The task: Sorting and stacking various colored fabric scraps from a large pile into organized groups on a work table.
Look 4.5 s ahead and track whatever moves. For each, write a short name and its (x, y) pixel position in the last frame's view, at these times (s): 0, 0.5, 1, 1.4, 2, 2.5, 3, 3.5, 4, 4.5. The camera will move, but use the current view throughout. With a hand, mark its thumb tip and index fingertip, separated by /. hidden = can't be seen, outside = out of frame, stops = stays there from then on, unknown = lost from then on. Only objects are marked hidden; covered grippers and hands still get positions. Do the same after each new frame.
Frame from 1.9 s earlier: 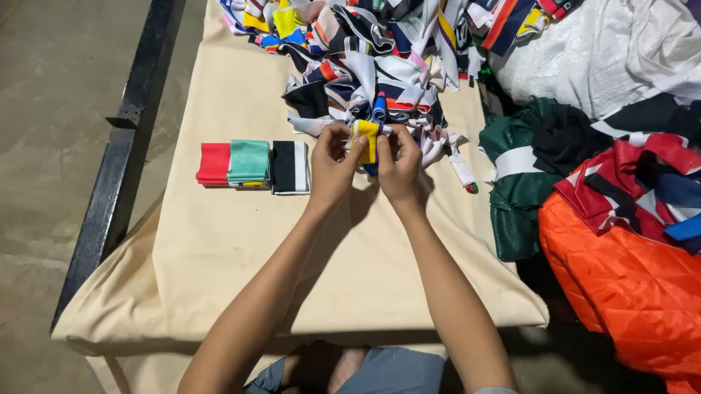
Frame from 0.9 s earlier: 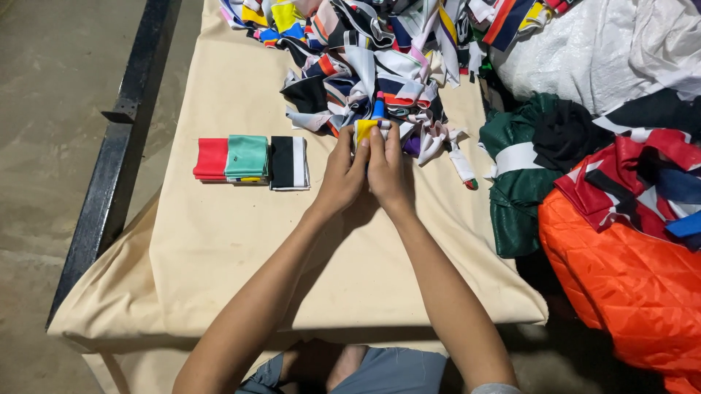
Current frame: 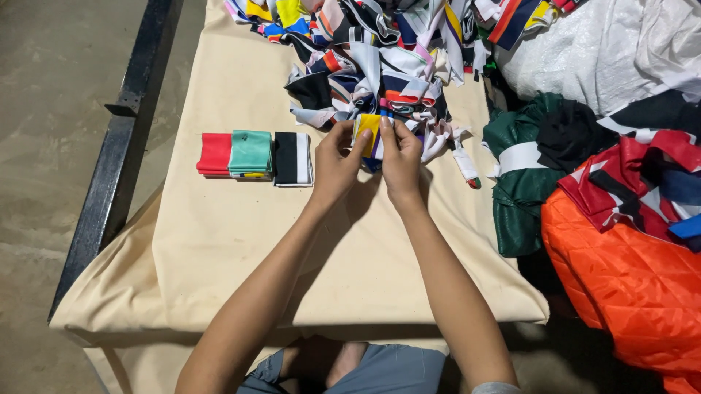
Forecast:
yellow, purple and white striped fabric strip: (369, 134) (330, 142) (238, 145) (241, 142) (240, 143) (248, 143) (245, 149) stops
blue fabric strip with pink and black stripe: (384, 108) (384, 108) (384, 108) (384, 108) (384, 108) (384, 108) (384, 108) (384, 108) (378, 124) (374, 125)
left hand: (370, 129)/(364, 124) (330, 144)/(318, 134) (243, 156)/(221, 137) (257, 172)/(253, 158) (258, 168)/(253, 162) (262, 173)/(259, 144) (219, 162)/(229, 147) (243, 158)/(242, 154) (369, 155)/(365, 117) (357, 141)/(351, 113)
right hand: (383, 120)/(374, 128) (336, 129)/(341, 125) (249, 128)/(258, 121) (275, 160)/(274, 160) (284, 162)/(283, 164) (269, 183)/(261, 161) (264, 182)/(255, 158) (263, 180)/(255, 166) (382, 131)/(388, 123) (367, 137)/(376, 136)

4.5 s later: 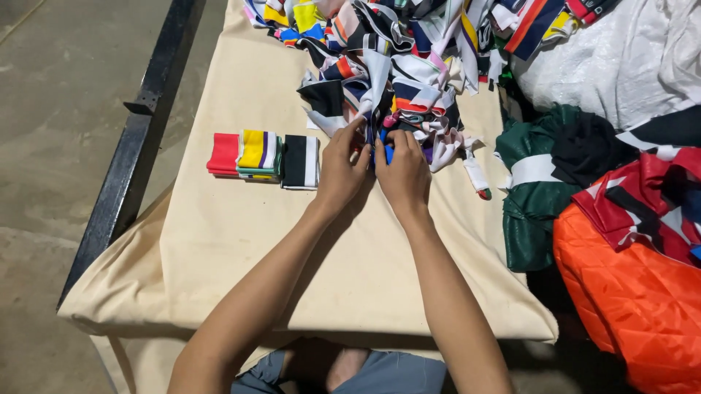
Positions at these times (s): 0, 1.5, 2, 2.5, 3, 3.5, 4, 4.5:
blue fabric strip with pink and black stripe: (386, 130) (378, 133) (372, 134) (365, 148) (364, 148) (362, 146) (359, 151) (377, 142)
left hand: (368, 146)/(363, 117) (371, 136)/(366, 128) (365, 140)/(357, 105) (362, 153)/(359, 141) (361, 157)/(361, 140) (357, 142)/(356, 131) (358, 131)/(360, 119) (375, 143)/(375, 138)
right hand: (378, 142)/(387, 141) (394, 133)/(391, 131) (381, 141)/(381, 134) (373, 152)/(370, 146) (374, 152)/(374, 147) (363, 157)/(375, 155) (363, 147)/(370, 126) (387, 130)/(397, 129)

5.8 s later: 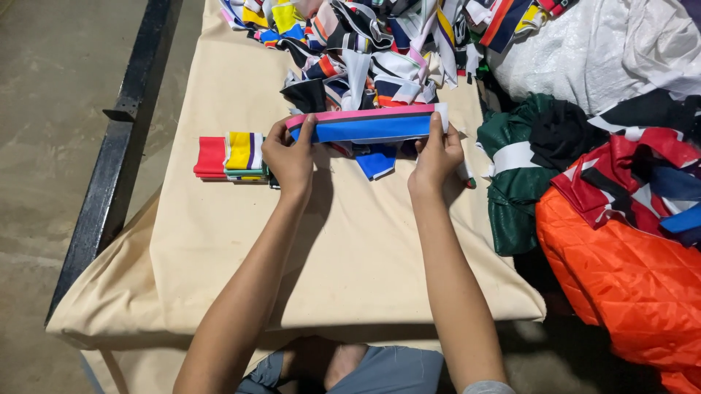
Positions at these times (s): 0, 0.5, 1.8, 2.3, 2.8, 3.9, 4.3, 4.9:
blue fabric strip with pink and black stripe: (366, 125) (371, 128) (362, 126) (359, 120) (365, 126) (358, 123) (358, 130) (351, 125)
left hand: (311, 112)/(299, 115) (306, 109)/(302, 107) (296, 106)/(285, 104) (290, 106)/(275, 102) (321, 110)/(309, 104) (357, 123)/(348, 116) (352, 120)/(350, 112) (321, 109)/(321, 104)
right hand: (432, 112)/(434, 118) (438, 111)/(439, 115) (427, 111)/(438, 111) (434, 113)/(441, 114) (422, 112)/(425, 111) (360, 134)/(355, 129) (372, 130)/(373, 112) (365, 130)/(365, 116)

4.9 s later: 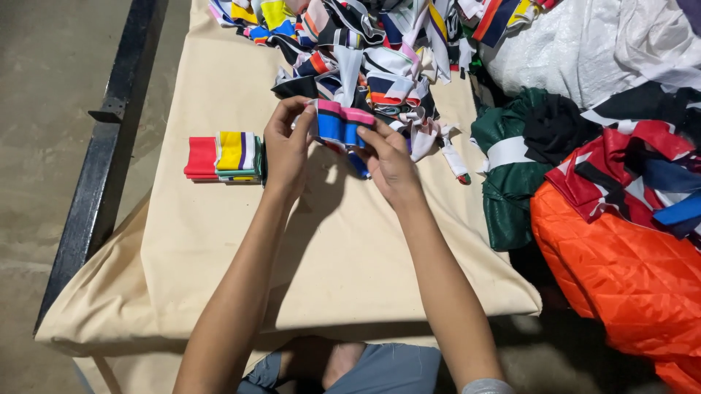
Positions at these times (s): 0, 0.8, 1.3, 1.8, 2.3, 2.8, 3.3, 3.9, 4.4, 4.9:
blue fabric strip with pink and black stripe: (342, 124) (353, 127) (355, 127) (359, 127) (348, 133) (343, 131) (346, 129) (349, 141) (350, 130) (313, 136)
left hand: (311, 107)/(311, 102) (328, 130)/(324, 114) (327, 125)/(324, 116) (335, 128)/(330, 121) (341, 135)/(339, 131) (341, 125)/(337, 119) (334, 126)/(335, 114) (337, 145)/(339, 134) (343, 132)/(339, 126) (305, 148)/(298, 140)
right hand: (356, 128)/(356, 113) (376, 127)/(379, 117) (384, 122)/(388, 114) (384, 119)/(388, 113) (343, 136)/(346, 129) (358, 129)/(355, 118) (351, 131)/(354, 122) (362, 141)/(360, 132) (361, 128)/(365, 119) (324, 126)/(326, 115)

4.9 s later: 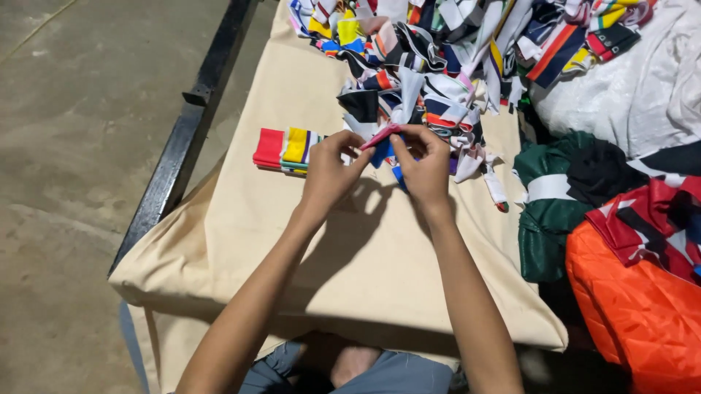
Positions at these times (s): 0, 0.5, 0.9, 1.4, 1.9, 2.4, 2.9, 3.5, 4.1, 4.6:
blue fabric strip with pink and black stripe: (381, 142) (292, 147) (297, 141) (299, 144) stops
royal blue fabric strip with white edge: (399, 173) (399, 173) (399, 173) (399, 173) (399, 173) (399, 173) (399, 173) (399, 173) (399, 173) (415, 170)
white and navy fabric strip: (409, 93) (409, 93) (409, 93) (409, 93) (409, 93) (409, 93) (409, 93) (401, 108) (403, 126) (396, 119)
left hand: (371, 152)/(365, 144) (288, 164)/(275, 149) (294, 155)/(285, 146) (291, 152)/(287, 142) (298, 150)/(292, 136) (397, 161)/(396, 140) (404, 148)/(404, 138) (395, 130)/(400, 132) (413, 144)/(398, 116) (403, 166)/(397, 154)
right hand: (391, 135)/(394, 126) (289, 133)/(283, 122) (292, 125)/(287, 115) (313, 135)/(319, 128) (321, 153)/(324, 141) (403, 159)/(410, 148) (408, 150)/(415, 145) (411, 145)/(405, 138) (420, 141)/(423, 127) (411, 168)/(424, 142)

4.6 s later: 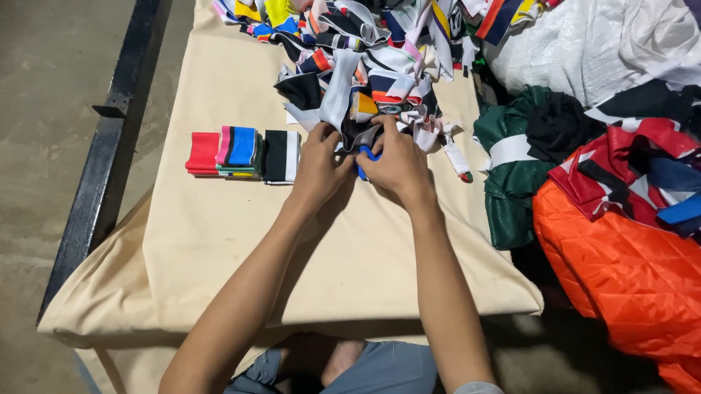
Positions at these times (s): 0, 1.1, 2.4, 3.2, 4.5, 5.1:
royal blue fabric strip with white edge: (367, 156) (341, 129) (342, 124) (370, 136) (342, 155) (346, 143)
left hand: (353, 153)/(346, 142) (323, 121)/(329, 116) (326, 116)/(342, 127) (368, 152)/(357, 159) (336, 123)/(344, 136) (353, 137)/(352, 130)
right hand: (361, 155)/(371, 125) (352, 123)/(341, 120) (353, 118)/(353, 116) (399, 104)/(395, 106) (336, 149)/(336, 141) (354, 125)/(348, 133)

